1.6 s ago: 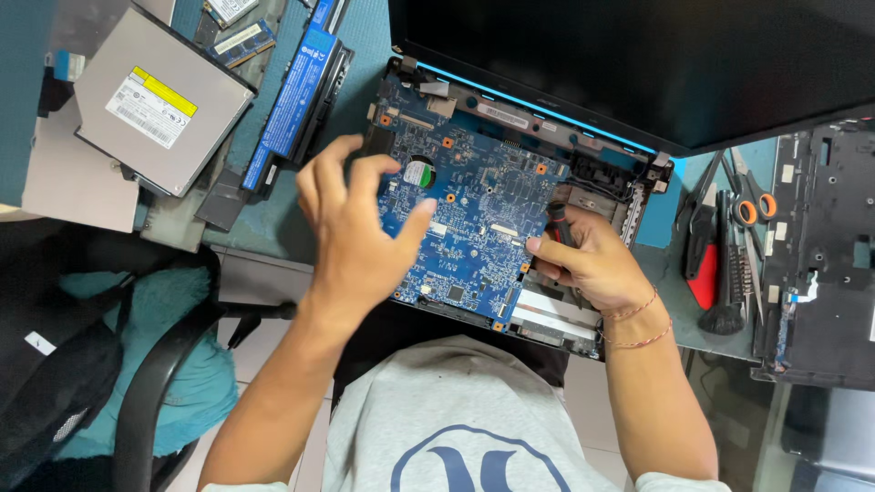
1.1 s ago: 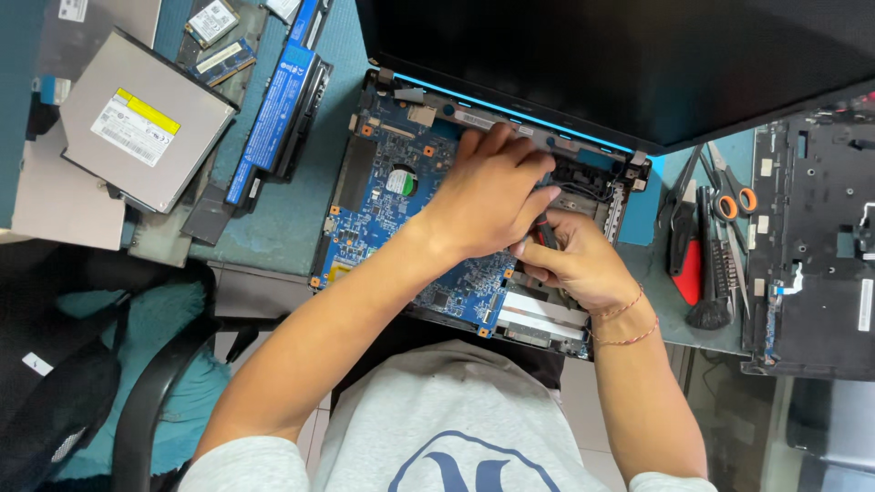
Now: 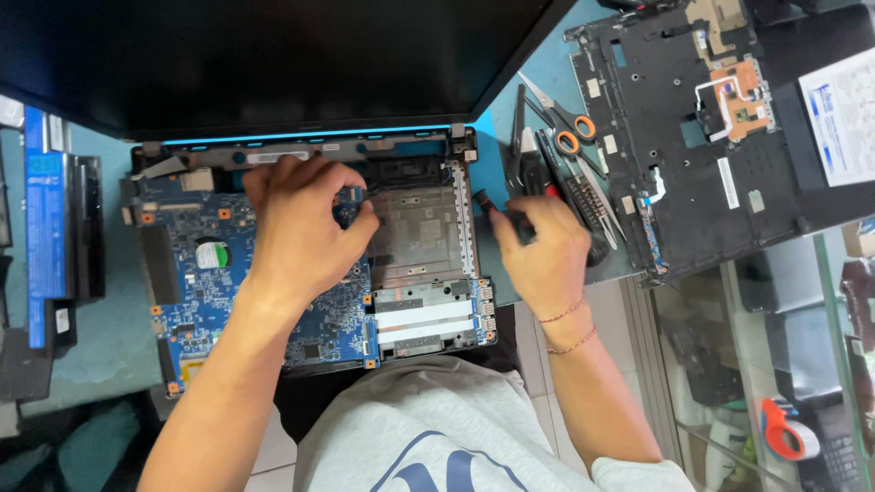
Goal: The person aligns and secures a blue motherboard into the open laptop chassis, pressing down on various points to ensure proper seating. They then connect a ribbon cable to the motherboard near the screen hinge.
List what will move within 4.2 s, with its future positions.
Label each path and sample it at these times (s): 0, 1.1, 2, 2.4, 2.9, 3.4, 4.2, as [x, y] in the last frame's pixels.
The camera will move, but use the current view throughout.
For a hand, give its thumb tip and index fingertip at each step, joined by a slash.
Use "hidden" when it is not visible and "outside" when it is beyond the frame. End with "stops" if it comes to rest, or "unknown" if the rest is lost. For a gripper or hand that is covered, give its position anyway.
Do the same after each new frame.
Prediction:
metal tweezers: [600, 200] [629, 204] [392, 257] [380, 257] [386, 251] [379, 258] [378, 257]
right hand: [494, 213]/[508, 209] [641, 223]/[640, 209] [389, 260]/[391, 252] [379, 253]/[375, 255] [393, 243]/[378, 243] [385, 252]/[374, 256] [378, 252]/[376, 257]

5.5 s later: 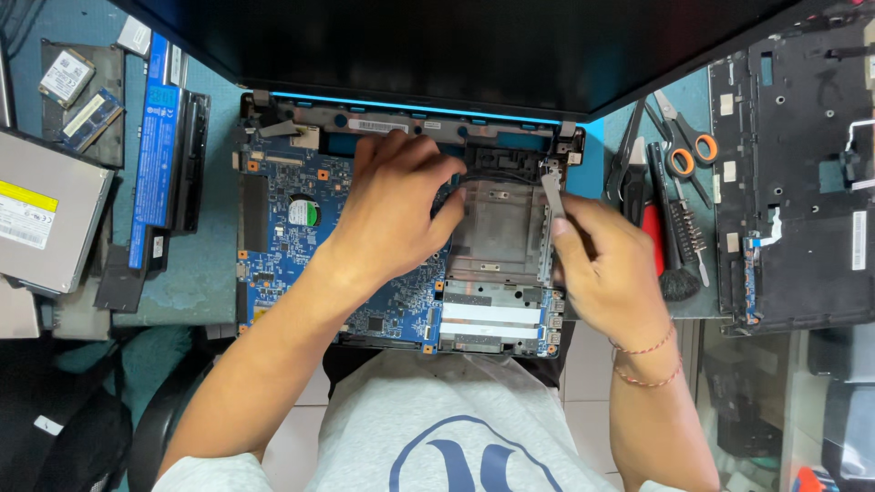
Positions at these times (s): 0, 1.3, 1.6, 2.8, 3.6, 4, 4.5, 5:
metal tweezers: [558, 219] [594, 245] stops
left hand: [459, 190]/[459, 177] [439, 218]/[438, 174] [200, 291]/[205, 276] [250, 342]/[223, 276] [234, 319]/[218, 268] [242, 329]/[220, 276] [344, 347]/[324, 347] [346, 338]/[338, 347]
right hand: [557, 222]/[547, 205] [435, 254]/[437, 245] [429, 255]/[436, 247] [434, 256]/[439, 232] [425, 254]/[431, 227] [435, 253]/[441, 224] [435, 253]/[443, 225] [431, 257]/[436, 232]

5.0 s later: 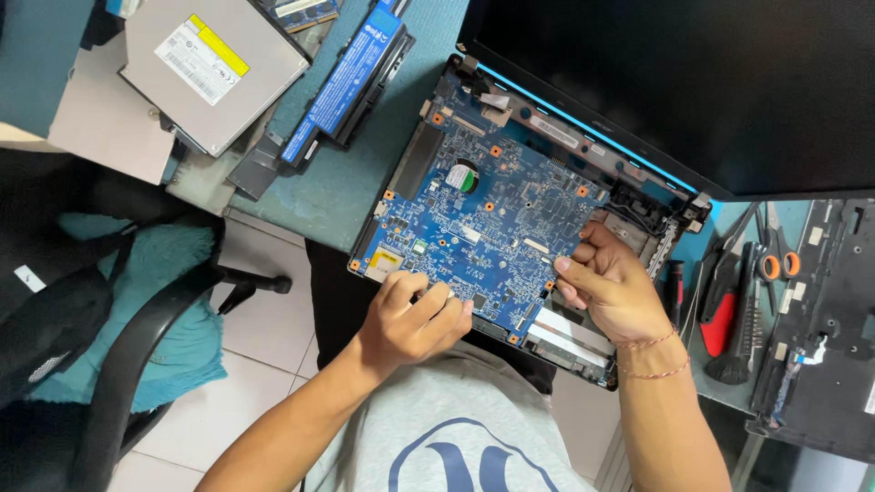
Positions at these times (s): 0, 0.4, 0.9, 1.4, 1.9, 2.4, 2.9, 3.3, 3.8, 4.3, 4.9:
left hand: [469, 302]/[455, 307] [473, 295]/[457, 303] [465, 290]/[456, 301] [456, 308]/[444, 322] [447, 296]/[451, 303] [448, 299]/[454, 302] [444, 300]/[453, 306] [439, 300]/[446, 318] [442, 297]/[448, 327] [442, 298]/[450, 329] [410, 289]/[398, 287]

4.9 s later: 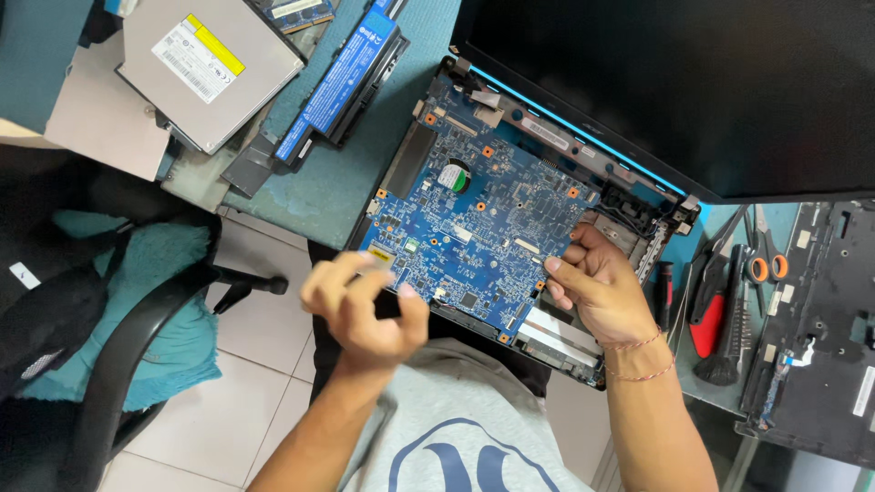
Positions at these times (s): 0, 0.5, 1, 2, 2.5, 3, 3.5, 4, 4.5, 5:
left hand: [401, 285]/[388, 282] [387, 207]/[384, 178] [375, 203]/[387, 176] [371, 202]/[380, 172] [373, 288]/[399, 230] [378, 290]/[399, 239] [391, 297]/[399, 236] [385, 299]/[392, 232] [369, 215]/[371, 224] [377, 183]/[377, 183]
right hand: [546, 262]/[558, 242] [544, 261]/[557, 240] [549, 263]/[565, 242] [545, 257]/[560, 239] [546, 260]/[559, 241] [542, 267]/[545, 248] [540, 262]/[541, 247] [541, 261]/[542, 249] [543, 262]/[542, 254] [551, 248]/[546, 258]

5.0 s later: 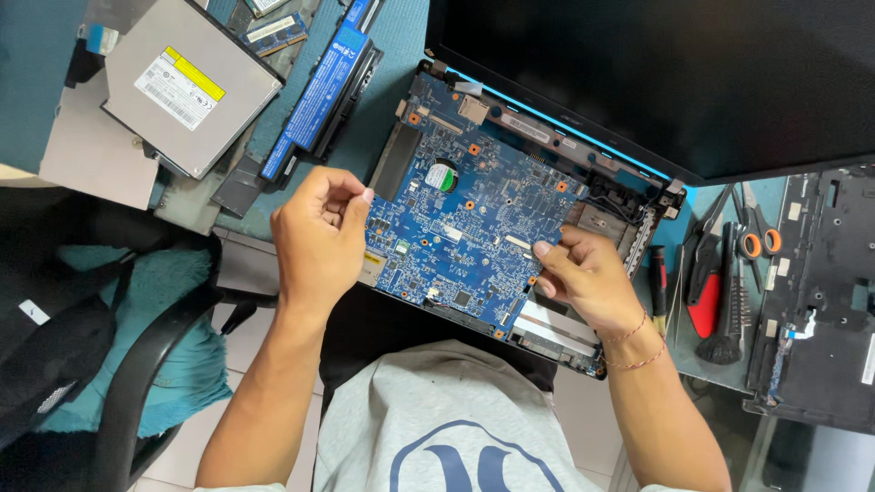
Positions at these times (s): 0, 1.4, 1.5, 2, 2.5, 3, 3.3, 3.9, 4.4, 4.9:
left hand: [361, 195]/[361, 196] [371, 161]/[374, 181] [371, 161]/[374, 181] [373, 160]/[372, 182] [378, 157]/[373, 182] [396, 141]/[372, 184] [395, 141]/[370, 186] [394, 144]/[369, 186] [393, 141]/[369, 184] [383, 137]/[372, 190]
right hand: [540, 243]/[537, 254] [574, 192]/[580, 182] [575, 194]/[585, 183] [576, 189]/[587, 191] [575, 195]/[586, 188] [584, 195]/[573, 193] [580, 198]/[571, 200] [596, 196]/[588, 201] [578, 199]/[568, 178] [581, 204]/[577, 183]

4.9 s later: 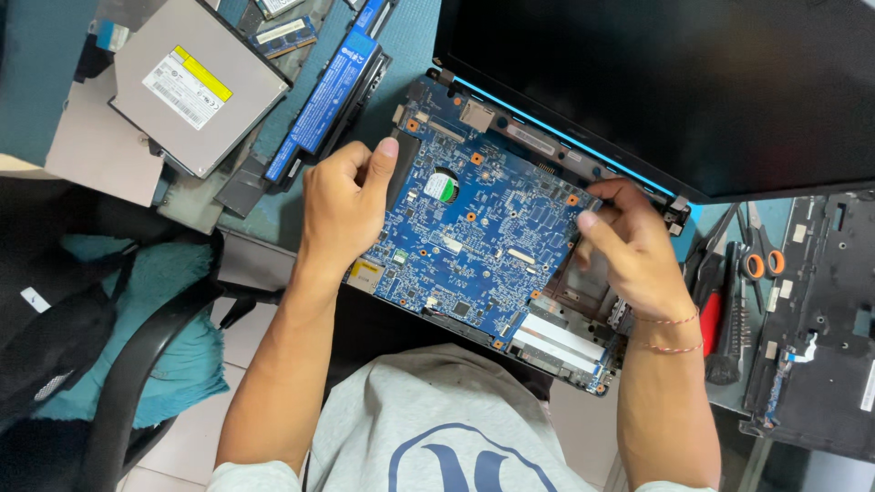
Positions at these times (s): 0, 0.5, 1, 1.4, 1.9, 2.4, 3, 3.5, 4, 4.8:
blue laptop motherboard: [468, 231] [475, 220] [467, 211] [471, 209] [472, 215] [468, 218] [468, 221] stops
left hand: [389, 141]/[376, 193] [393, 169]/[383, 179] [381, 154]/[378, 159] [381, 150]/[378, 157] [384, 156]/[384, 163] [381, 159]/[379, 168] [386, 160]/[379, 167] [381, 171]/[376, 177] [384, 168]/[377, 176] [389, 177]/[375, 180]
right hand: [586, 216]/[582, 194] [580, 209]/[589, 182] [565, 205]/[576, 180] [565, 199]/[576, 168] [566, 206]/[579, 172] [562, 205]/[579, 171] [562, 209]/[575, 175] [556, 212]/[574, 178] [550, 219]/[577, 180] [549, 217]/[574, 181]

